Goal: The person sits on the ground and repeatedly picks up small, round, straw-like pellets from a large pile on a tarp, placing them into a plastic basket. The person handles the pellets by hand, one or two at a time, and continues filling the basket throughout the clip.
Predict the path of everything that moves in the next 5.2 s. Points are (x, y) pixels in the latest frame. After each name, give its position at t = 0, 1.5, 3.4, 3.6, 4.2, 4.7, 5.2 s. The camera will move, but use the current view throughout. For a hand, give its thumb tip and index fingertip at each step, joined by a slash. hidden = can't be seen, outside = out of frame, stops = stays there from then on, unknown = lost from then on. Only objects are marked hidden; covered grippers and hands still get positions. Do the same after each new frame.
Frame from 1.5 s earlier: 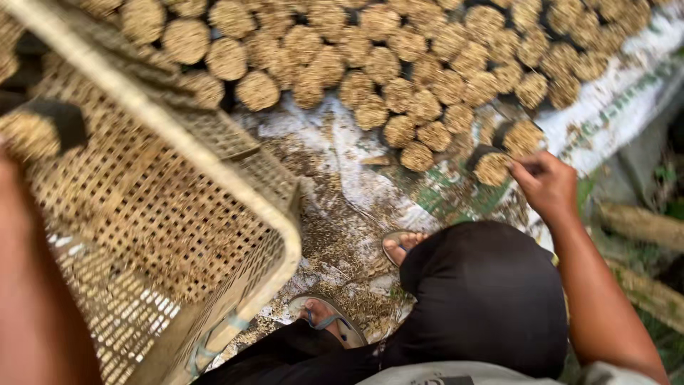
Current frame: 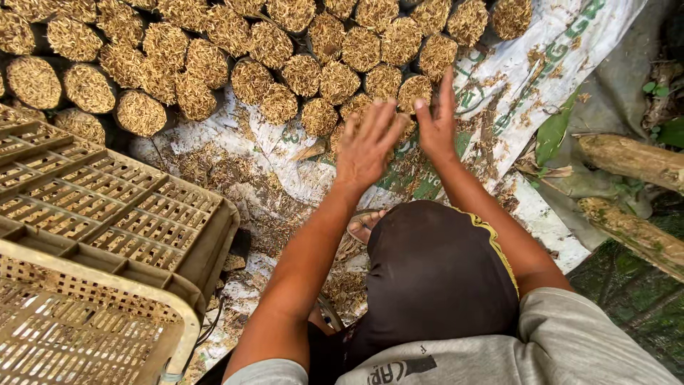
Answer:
pair of husk-filled black seedling bags: (351, 126) hidden hidden hidden (364, 142) stops
pair of husk-filled black seedling bags: hidden outside (21, 384) outside (229, 240) (424, 180) (430, 133)
pair of husk-filled black seedling bags: hidden hidden hidden outside (475, 84) (468, 68) (468, 68)
left hand: (377, 145)/(400, 121) outside outside/(15, 381) outside (197, 247)/(214, 243) (390, 181)/(415, 176) (415, 130)/(427, 127)
right hand: (419, 99)/(452, 68) (55, 283)/(22, 249) unknown

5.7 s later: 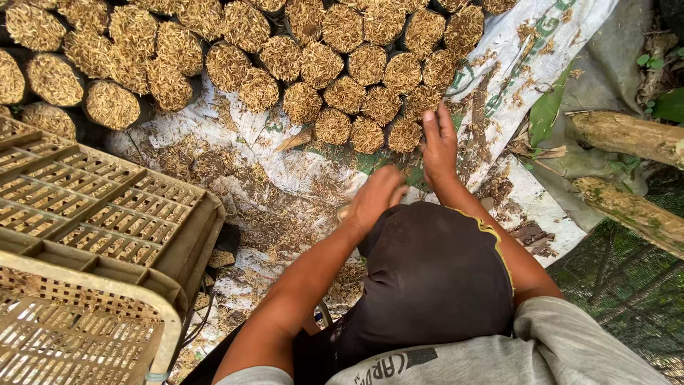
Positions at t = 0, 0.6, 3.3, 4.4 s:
beige plastic basket: (75, 326) (75, 326) outside (12, 235)
left hand: (401, 188)/(401, 165) (415, 141)/(399, 143) outside outside
right hand: (427, 114)/(442, 100) (436, 100)/(455, 86) unknown

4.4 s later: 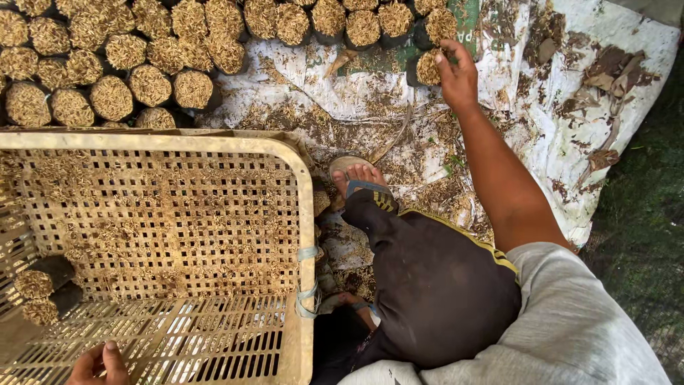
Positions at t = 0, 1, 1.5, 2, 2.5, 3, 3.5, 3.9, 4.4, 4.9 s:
beige plastic basket: (160, 246) (155, 243) (156, 236) (152, 261) (137, 245) (143, 247) (143, 241) (152, 228) (150, 235) (148, 244)
pair of husk-filled black seedling bags: (432, 48) (275, 65) (272, 56) hidden hidden hidden hidden (274, 59) stops
pair of husk-filled black seedling bags: (45, 293) (45, 293) (45, 293) (45, 293) (34, 306) (40, 292) (215, 172) (361, 72) (336, 54) (247, 76)
left hand: (108, 342)/(105, 352) (103, 348)/(103, 361) (102, 350)/(106, 359) (79, 355)/(41, 361) (79, 363)/(84, 365) (76, 365)/(80, 365) (91, 349)/(91, 350) (100, 344)/(104, 350) (90, 350)/(97, 355) (117, 376)/outside
right hand: (437, 56)/(439, 45) (267, 44)/(273, 56) (301, 85)/(284, 55) (117, 142)/(83, 124) (35, 315)/(37, 305) (43, 290)/(50, 286) unknown

